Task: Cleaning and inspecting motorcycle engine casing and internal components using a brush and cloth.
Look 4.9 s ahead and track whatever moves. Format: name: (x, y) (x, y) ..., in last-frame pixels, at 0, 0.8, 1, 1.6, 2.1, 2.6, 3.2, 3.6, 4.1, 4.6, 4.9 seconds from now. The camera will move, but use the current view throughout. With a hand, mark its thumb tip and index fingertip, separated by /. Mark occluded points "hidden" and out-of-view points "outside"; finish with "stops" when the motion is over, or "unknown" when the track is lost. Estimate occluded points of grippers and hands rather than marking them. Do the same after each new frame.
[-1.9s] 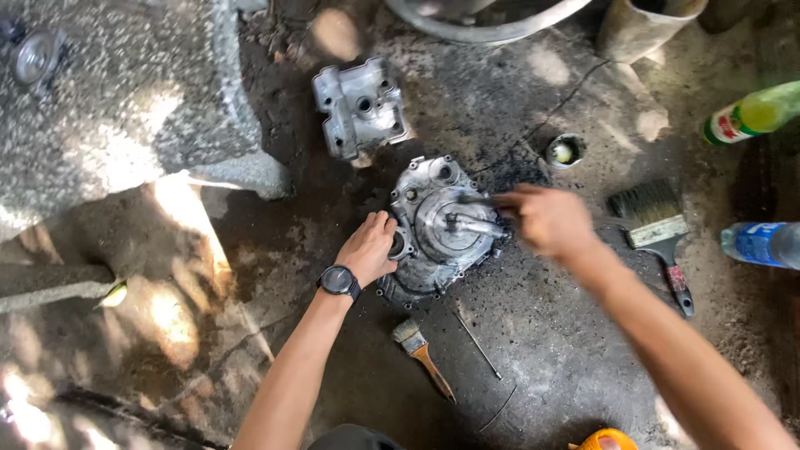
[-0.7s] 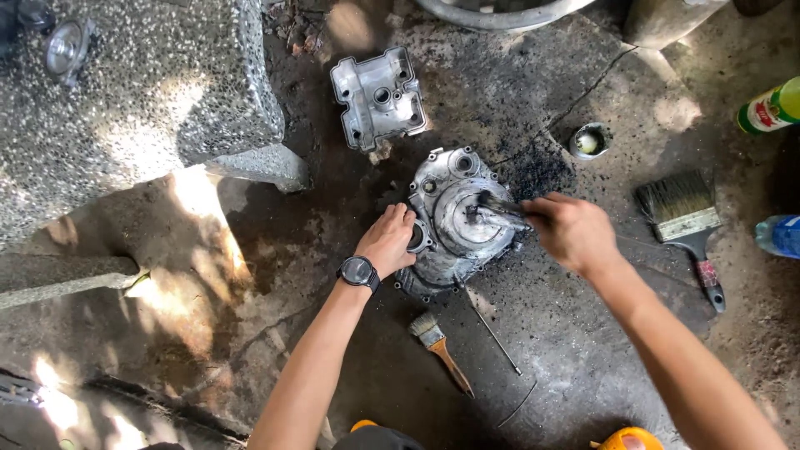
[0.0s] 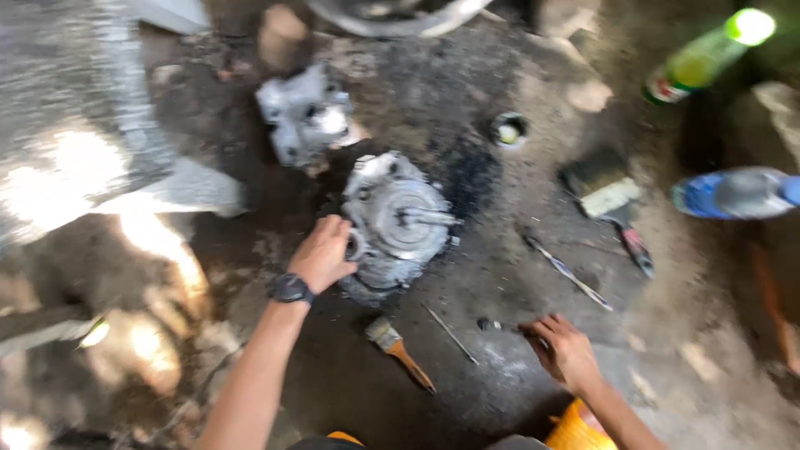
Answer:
silver engine casing cover: (396, 228) (392, 222) (400, 219) (402, 215) (405, 216) (405, 215) (406, 215) (410, 214) (405, 222) stops
long metal-handled brush: (531, 331) (569, 328) stops
small wooden-handled paintbrush: (399, 350) (402, 350) (458, 357) (364, 174) (350, 169) (351, 175) (348, 186) (377, 165) (430, 159) (426, 146) (428, 164)
left hand: (350, 266)/(347, 226) (352, 259)/(346, 227) (361, 256)/(355, 222) (372, 250)/(365, 214) (372, 250)/(366, 218) (378, 251)/(368, 215) (378, 247)/(371, 213) (381, 251)/(374, 217) (377, 240)/(374, 217) (376, 242)/(372, 217) (377, 249)/(371, 222)
right hand: (528, 340)/(523, 329) (435, 372)/(441, 361) (495, 346)/(490, 331) (391, 172)/(387, 157) (376, 174)/(368, 165) (375, 172)/(373, 164) (376, 175)/(370, 174) (392, 136)/(400, 141) (426, 185)/(392, 181) (429, 169)/(395, 181) (415, 181)/(390, 184)

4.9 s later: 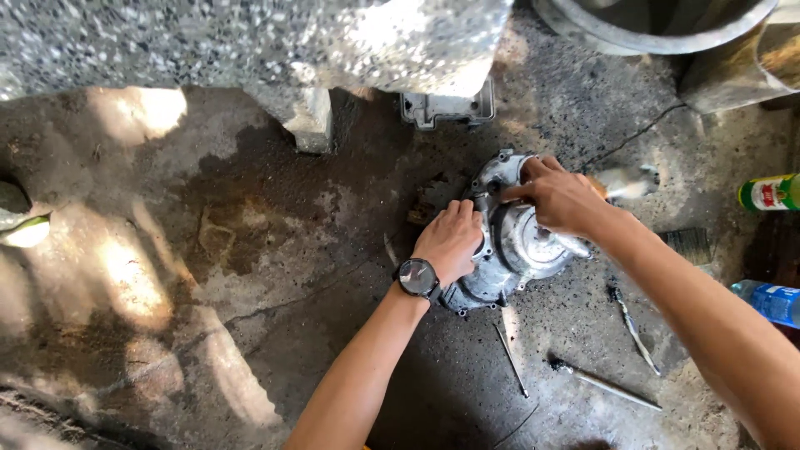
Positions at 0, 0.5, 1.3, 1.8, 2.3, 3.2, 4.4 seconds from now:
silver engine casing cover: (516, 238) (512, 234) (516, 239) (515, 236) (518, 230) (508, 237) (511, 214)
small wooden-handled paintbrush: (594, 189) (594, 252) (576, 170) (581, 167) (685, 209) (475, 406) (497, 367)
left hand: (462, 253)/(468, 222) (457, 262)/(465, 215) (460, 259)/(469, 213) (459, 258)/(468, 212) (461, 260)/(470, 210) (461, 255)/(463, 226) (455, 235)/(471, 195)
right hand: (536, 197)/(501, 190) (581, 256)/(576, 243) (523, 186)/(488, 188) (529, 178)/(485, 181) (651, 205)/(638, 191) (449, 379)/(445, 386) (548, 325)/(539, 316)

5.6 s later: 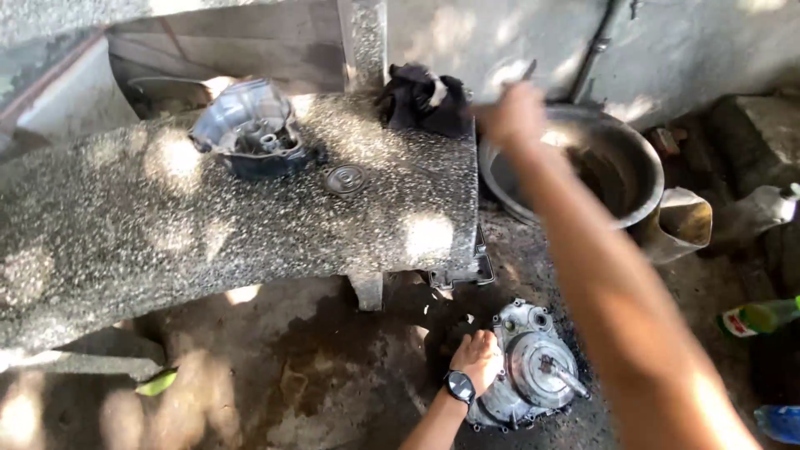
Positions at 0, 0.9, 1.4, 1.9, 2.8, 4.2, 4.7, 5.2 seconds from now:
dark cloth: (425, 103) (715, 250) (551, 280) (555, 275) (588, 258) (574, 348) (563, 310) (550, 285)
left hand: (494, 361)/(493, 350) (485, 358)/(487, 340) (486, 363)/(484, 358) (485, 365)/(487, 353) (480, 368)/(479, 361) (479, 372)/(479, 367) stops
right hand: (467, 113)/(503, 92) (591, 274)/(593, 276) (512, 321)/(508, 315) (527, 326)/(524, 320) (542, 286)/(519, 285) (518, 323)/(511, 314) (507, 322)/(520, 328) (501, 323)/(517, 322)

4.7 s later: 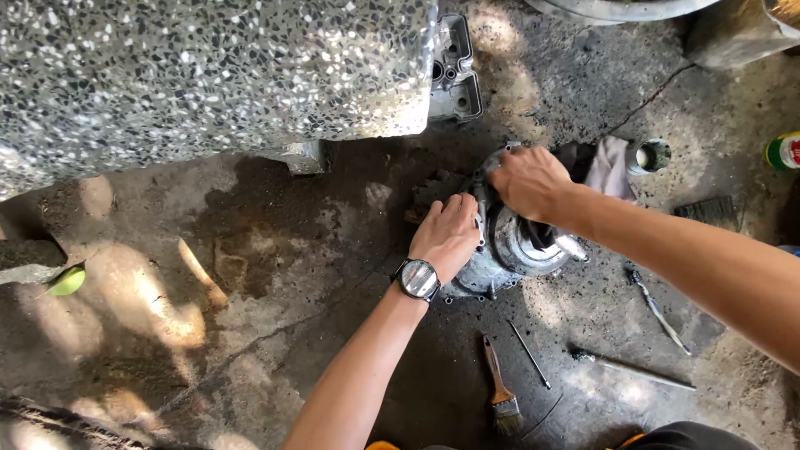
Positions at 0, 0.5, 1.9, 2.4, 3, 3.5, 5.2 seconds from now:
silver engine casing cover: (512, 235) (516, 236) (508, 228) (503, 226) (509, 234) (507, 222) (492, 233)
dark cloth: (588, 172) (581, 135) (697, 329) (681, 313) (555, 145) (702, 166) outside
left hand: (462, 239)/(460, 231) (455, 238)/(464, 234) (443, 240)/(460, 205) (431, 245)/(454, 205) (443, 240)/(452, 205) (442, 232)/(447, 210) (455, 236)/(446, 226)
right hand: (505, 179)/(521, 186) (497, 179)/(518, 179) (666, 289)/(669, 278) (648, 270)/(635, 250) (497, 184)/(497, 184) (626, 145)/(601, 140) outside

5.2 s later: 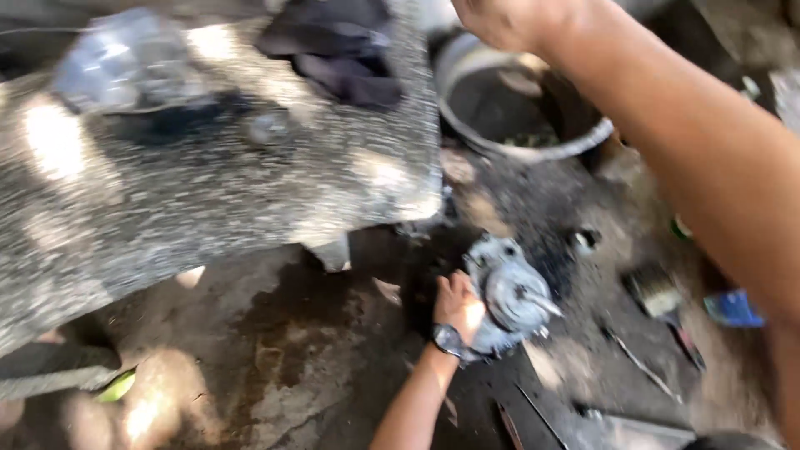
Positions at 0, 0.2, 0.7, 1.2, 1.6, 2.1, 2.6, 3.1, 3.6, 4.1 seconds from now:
silver engine casing cover: (504, 297) (506, 306) (498, 304) (497, 307) (499, 306) (491, 310) (528, 295) (533, 303) (533, 309) (519, 307)
left hand: (474, 305)/(465, 299) (472, 312)/(467, 300) (457, 325)/(462, 283) (462, 331)/(462, 295) (462, 328)/(460, 291) (462, 335)/(460, 298) (479, 337)/(465, 298) (507, 349)/(493, 321) (498, 346)/(486, 315) (458, 326)/(459, 293)
right hand: (492, 19)/(490, 14) (597, 170)/(592, 148) (592, 400)/(580, 393) (551, 407)/(540, 404) (548, 365)/(536, 359) (537, 352)/(526, 342) (596, 290)/(581, 284) (573, 266)/(573, 259) (581, 289)/(581, 283) (575, 324)/(579, 322)

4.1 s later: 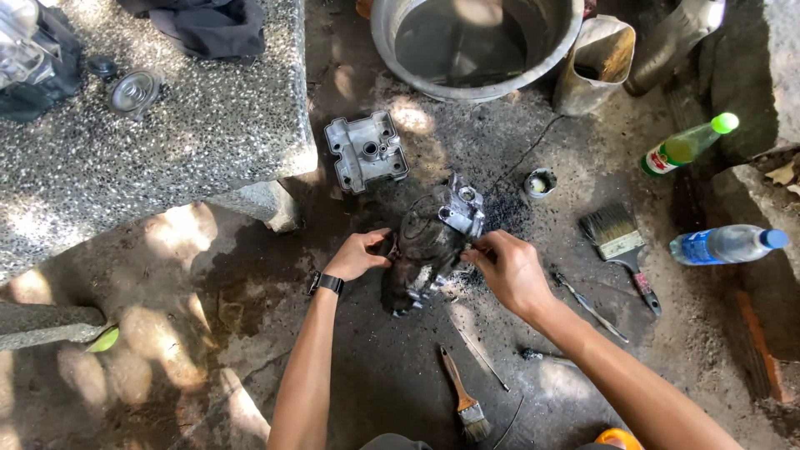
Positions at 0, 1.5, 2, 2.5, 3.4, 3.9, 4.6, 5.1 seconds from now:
silver engine casing cover: (435, 243) (436, 201) (434, 198) (436, 196) (434, 194) stops
long metal-handled brush: (550, 357) (550, 357) (550, 357) (567, 356) (503, 226) (504, 220) (506, 221) (507, 212)
left hand: (388, 264)/(392, 233) (420, 188)/(410, 171) (408, 182)/(409, 184) (414, 176)/(414, 174) (401, 186)/(407, 182) stops
right hand: (468, 254)/(477, 252) (418, 229)/(437, 230) (490, 219)/(493, 214) (558, 341)/(557, 330) (469, 202)/(457, 192) (468, 200)/(451, 191) (474, 204)/(457, 197) (474, 192)/(457, 190)

